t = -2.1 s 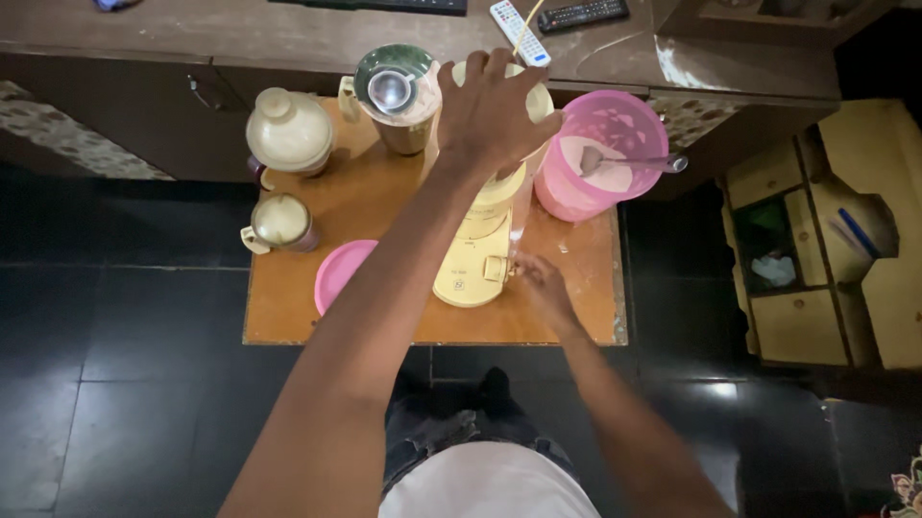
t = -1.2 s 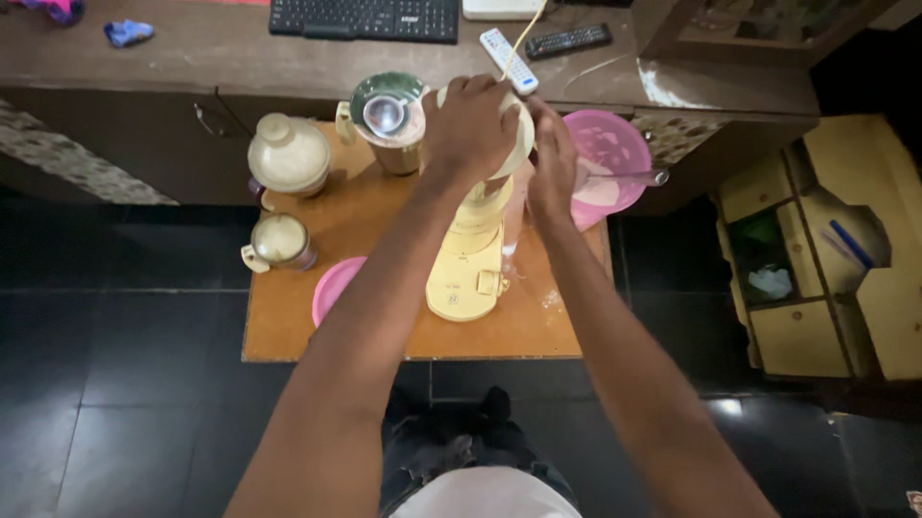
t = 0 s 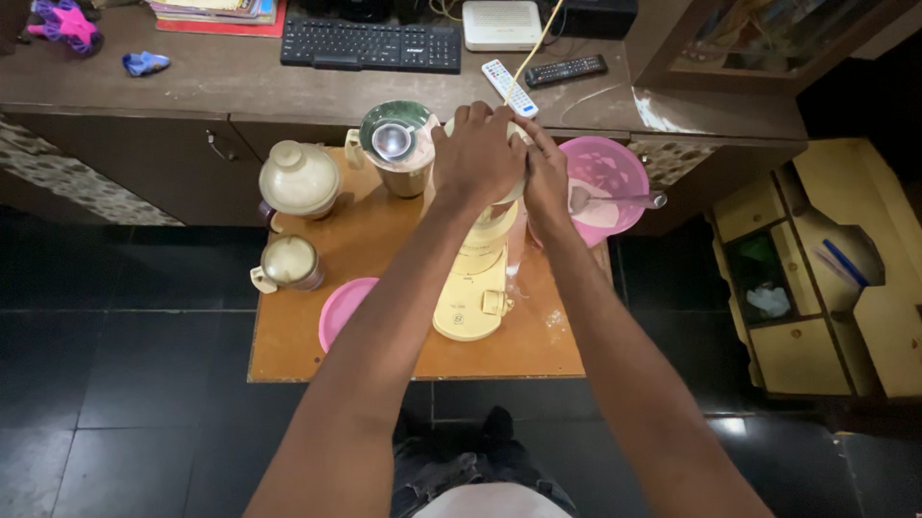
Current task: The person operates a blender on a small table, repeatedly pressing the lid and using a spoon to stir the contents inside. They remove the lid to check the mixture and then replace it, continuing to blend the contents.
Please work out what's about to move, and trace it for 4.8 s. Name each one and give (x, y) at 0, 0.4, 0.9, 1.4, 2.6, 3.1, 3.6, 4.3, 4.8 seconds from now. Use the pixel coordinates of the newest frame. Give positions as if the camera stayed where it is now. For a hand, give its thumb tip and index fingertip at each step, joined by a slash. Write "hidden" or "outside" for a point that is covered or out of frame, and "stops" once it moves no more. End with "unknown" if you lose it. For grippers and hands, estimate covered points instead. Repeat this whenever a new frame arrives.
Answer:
left hand: (515, 139)/(507, 113) (515, 139)/(506, 116) (519, 142)/(506, 117) (535, 151)/(507, 111) (528, 145)/(506, 110) (525, 149)/(504, 111) (532, 156)/(509, 119) (544, 167)/(524, 119) (547, 168)/(527, 117)
right hand: (524, 143)/(510, 117) (525, 141)/(510, 116) (543, 160)/(526, 145) (512, 305)/(510, 298) (535, 158)/(525, 140) (535, 161)/(524, 140) (546, 180)/(530, 165) (502, 309)/(505, 298) (507, 312)/(510, 300)

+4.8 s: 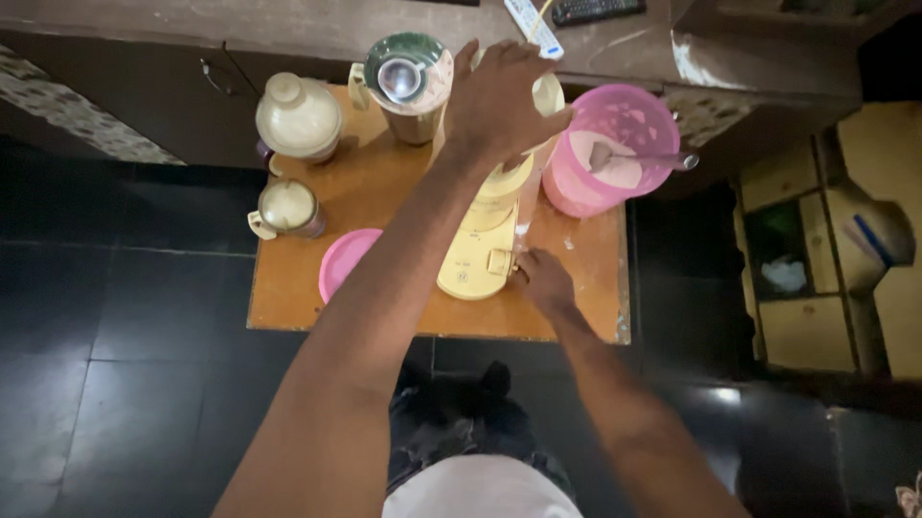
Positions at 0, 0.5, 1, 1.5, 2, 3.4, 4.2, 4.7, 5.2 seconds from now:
cream blender lid: (511, 105) (507, 109) (508, 100) (510, 99) (512, 100) (475, 50) (453, 65) stops
long steel serving spoon: (641, 158) (641, 158) (638, 156) (649, 157) (648, 160) (637, 128) (564, 135) (579, 121) (584, 92)
left hand: (569, 119)/(551, 59) (565, 135)/(548, 71) (552, 155)/(550, 69) (555, 149)/(554, 64) (554, 144)/(555, 61) (494, 33)/outside (460, 44)/outside (468, 49)/outside (468, 46)/outside
right hand: (516, 275)/(520, 263) (586, 193)/(588, 185) (653, 160)/(657, 155) (676, 178)/(673, 169) (675, 197)/(671, 185) (669, 181)/(661, 159) (623, 156)/(610, 142) (628, 145)/(627, 123) (653, 138)/(655, 105)

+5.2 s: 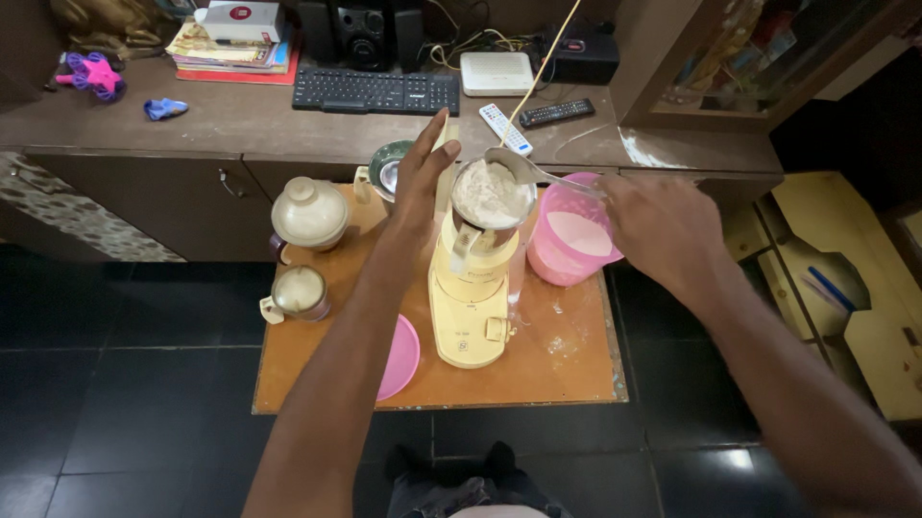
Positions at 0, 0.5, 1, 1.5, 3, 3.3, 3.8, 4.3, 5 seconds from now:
cream blender lid: (447, 161) (447, 161) (453, 158) (451, 160) (476, 158) (487, 182) stops
long steel serving spoon: (545, 177) (536, 195) (537, 197) (533, 196) (567, 205) (599, 196) (602, 209) (586, 238) (591, 246)
left hand: (454, 148)/(445, 112) (459, 151)/(447, 113) (463, 152)/(452, 114) (463, 150)/(451, 111) (511, 167)/(470, 114) (529, 212)/(503, 141) (535, 218)/(515, 151) (531, 222)/(519, 156) (527, 219)/(527, 168)
right hand: (605, 208)/(603, 184) (605, 217)/(574, 194) (613, 223)/(582, 204) (609, 223)/(581, 206) (609, 255)/(605, 232) (626, 249)/(617, 232) (624, 258)/(618, 243) (608, 248)/(600, 242) (521, 323)/(520, 310)

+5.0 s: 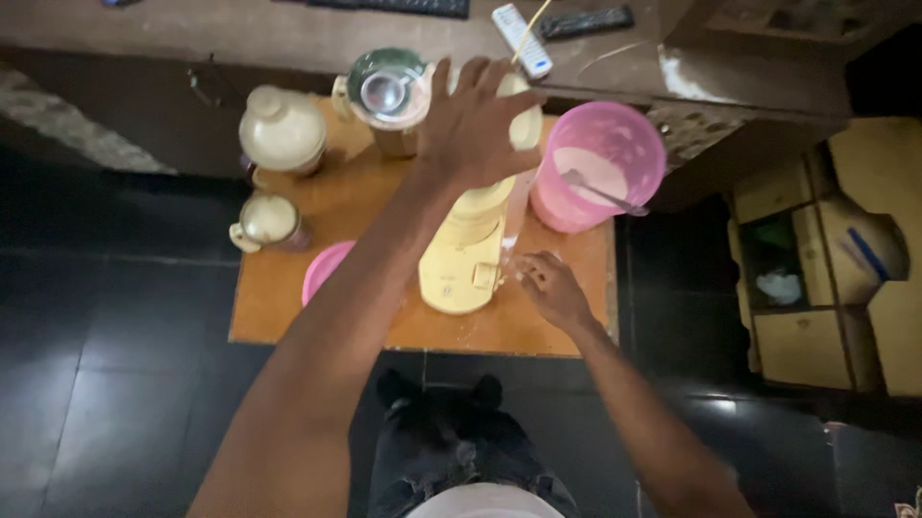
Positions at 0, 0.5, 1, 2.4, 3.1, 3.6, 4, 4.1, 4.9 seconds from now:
left hand: (533, 161)/(540, 95) (536, 161)/(541, 101) (549, 160)/(546, 90) (530, 104)/(519, 74) stops
right hand: (517, 275)/(518, 259) (503, 280)/(504, 274) (505, 279)/(503, 269) (541, 113)/(525, 83) (543, 114)/(526, 80) (542, 112)/(523, 82) (543, 111)/(525, 81) (543, 112)/(524, 81) (535, 223)/(525, 216)

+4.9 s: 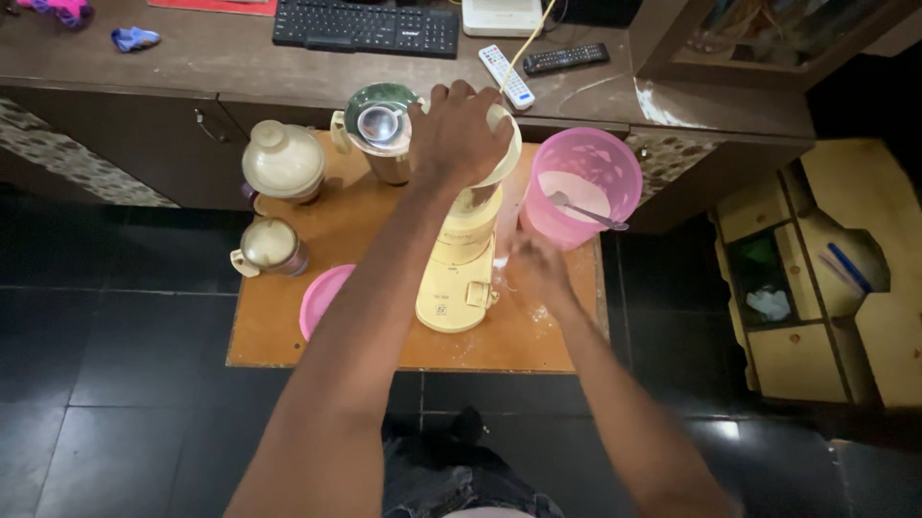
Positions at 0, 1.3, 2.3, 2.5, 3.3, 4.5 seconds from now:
right hand: (519, 239)/(510, 233) (514, 131)/(507, 110) stops

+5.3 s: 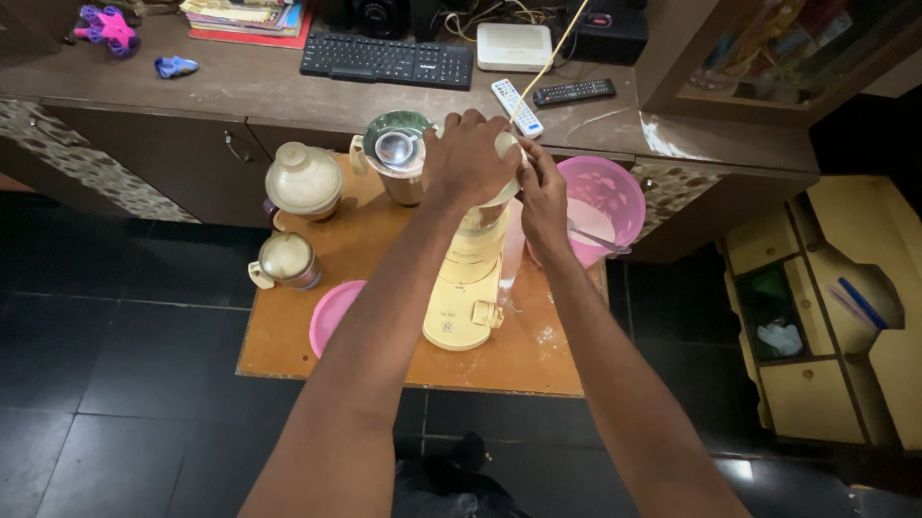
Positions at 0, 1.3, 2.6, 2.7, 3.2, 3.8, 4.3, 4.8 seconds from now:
right hand: (521, 162)/(515, 140) (522, 162)/(516, 140) (504, 317)/(503, 323) (503, 311)/(502, 320) (534, 149)/(518, 127) (522, 157)/(503, 139) (529, 162)/(510, 151) (535, 163)/(515, 155)

